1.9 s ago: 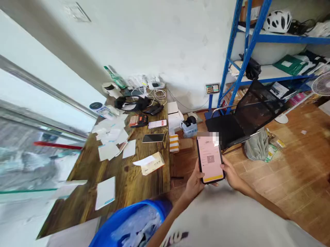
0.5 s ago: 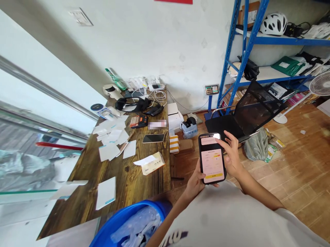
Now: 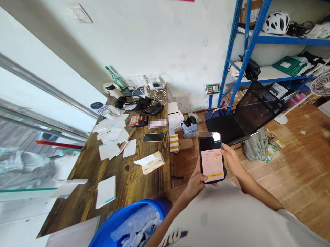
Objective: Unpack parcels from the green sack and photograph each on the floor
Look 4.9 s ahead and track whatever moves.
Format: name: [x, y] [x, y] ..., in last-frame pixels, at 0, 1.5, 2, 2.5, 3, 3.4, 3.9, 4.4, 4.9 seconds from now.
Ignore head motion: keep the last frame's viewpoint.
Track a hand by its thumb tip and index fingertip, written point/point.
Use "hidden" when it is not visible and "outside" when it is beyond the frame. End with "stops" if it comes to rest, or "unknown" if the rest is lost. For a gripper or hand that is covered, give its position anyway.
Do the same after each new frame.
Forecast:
left hand: [207, 179]/[204, 150] [208, 183]/[207, 151] [206, 182]/[205, 151] [209, 181]/[208, 153] [211, 182]/[208, 152] [215, 182]/[210, 154] [215, 180]/[210, 155] [214, 177]/[208, 156] [206, 181]/[205, 152]
right hand: [219, 148]/[213, 151] [219, 142]/[213, 145] [219, 146]/[215, 150] [219, 155]/[210, 153] [221, 156]/[211, 154] [221, 157]/[211, 156] [223, 154]/[211, 153] [225, 156]/[219, 139] [222, 157]/[222, 134]

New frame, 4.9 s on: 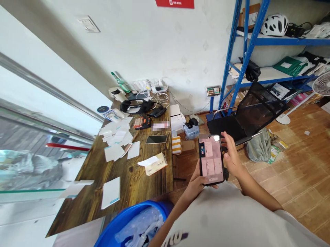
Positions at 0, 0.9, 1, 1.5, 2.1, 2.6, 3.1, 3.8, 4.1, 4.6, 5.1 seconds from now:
black smartphone: [211, 160] [206, 157] [206, 156] [197, 157] [217, 152] [311, 169] outside outside outside outside outside
left hand: [207, 180]/[206, 152] [214, 170]/[205, 155] [214, 171]/[204, 156] [198, 166]/[196, 153] [211, 161]/[212, 147] [309, 177]/[296, 159] outside outside outside outside outside
right hand: [223, 156]/[223, 134] [211, 174]/[217, 149] [209, 175]/[217, 150] [204, 168]/[207, 149] [220, 157]/[219, 146] [321, 163]/[309, 162] outside outside outside outside outside

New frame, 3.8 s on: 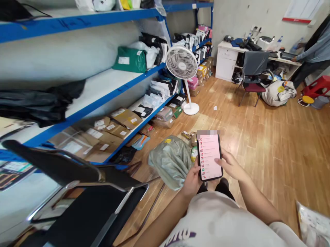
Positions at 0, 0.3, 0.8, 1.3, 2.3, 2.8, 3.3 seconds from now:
black smartphone: [210, 156] [225, 144] [238, 142] [240, 146] [238, 144] stops
left hand: [200, 166]/[204, 150] [219, 153]/[216, 139] [237, 151]/[230, 140] [241, 155]/[232, 145] [238, 153]/[232, 143] [238, 152]/[232, 141] [236, 151]/[228, 142]
right hand: [213, 160]/[209, 150] [229, 148]/[223, 138] [244, 149]/[234, 138] [246, 150]/[234, 140] [244, 140]/[232, 140] [243, 149]/[233, 139] [245, 148]/[233, 138]

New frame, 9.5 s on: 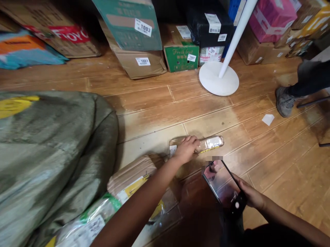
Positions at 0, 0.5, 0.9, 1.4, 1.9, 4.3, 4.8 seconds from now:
black smartphone: [224, 187] [219, 194] [219, 196] [220, 190] [218, 183] [215, 189] [219, 189]
long narrow brown parcel with yellow label: [208, 144] [209, 149] [208, 145] [204, 138] [202, 133] hidden [205, 137]
left hand: [195, 154]/[198, 146] [200, 156]/[201, 154] [198, 152]/[198, 146] [192, 145]/[193, 138] [193, 147]/[190, 138] unknown
right hand: [238, 179]/[219, 174] [234, 189]/[213, 180] [233, 190]/[213, 185] [231, 189]/[215, 178] [234, 197]/[213, 174] [238, 211]/[212, 185] [242, 210]/[214, 181]

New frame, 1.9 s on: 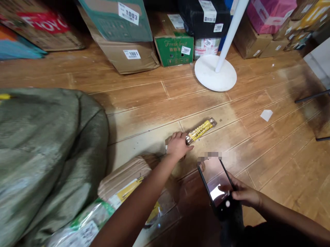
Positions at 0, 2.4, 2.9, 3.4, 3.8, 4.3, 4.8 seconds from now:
black smartphone: [217, 183] [214, 189] [218, 188] [216, 195] [213, 194] [212, 196] [210, 202]
long narrow brown parcel with yellow label: [200, 130] hidden [203, 135] [196, 133] [203, 138] [208, 147] [206, 143]
right hand: [234, 197]/[212, 173] [239, 213]/[210, 185] [243, 210]/[213, 180] [240, 214]/[208, 181] [239, 214]/[208, 181] [237, 218]/[207, 188] [234, 225]/[204, 192]

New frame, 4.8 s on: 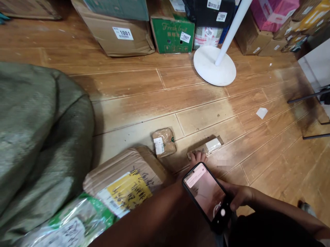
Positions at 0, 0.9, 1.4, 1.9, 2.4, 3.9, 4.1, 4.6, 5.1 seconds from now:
black smartphone: [207, 195] [213, 184] [210, 166] [211, 165] [211, 166] stops
long narrow brown parcel with yellow label: [203, 138] [201, 131] stops
right hand: [232, 215]/[201, 186] [231, 204]/[208, 176] [216, 194]/[208, 165] [215, 192]/[210, 159] [215, 194]/[211, 156] [214, 197]/[208, 167] [213, 196]/[209, 161] [213, 195]/[210, 159] [213, 198]/[209, 159]

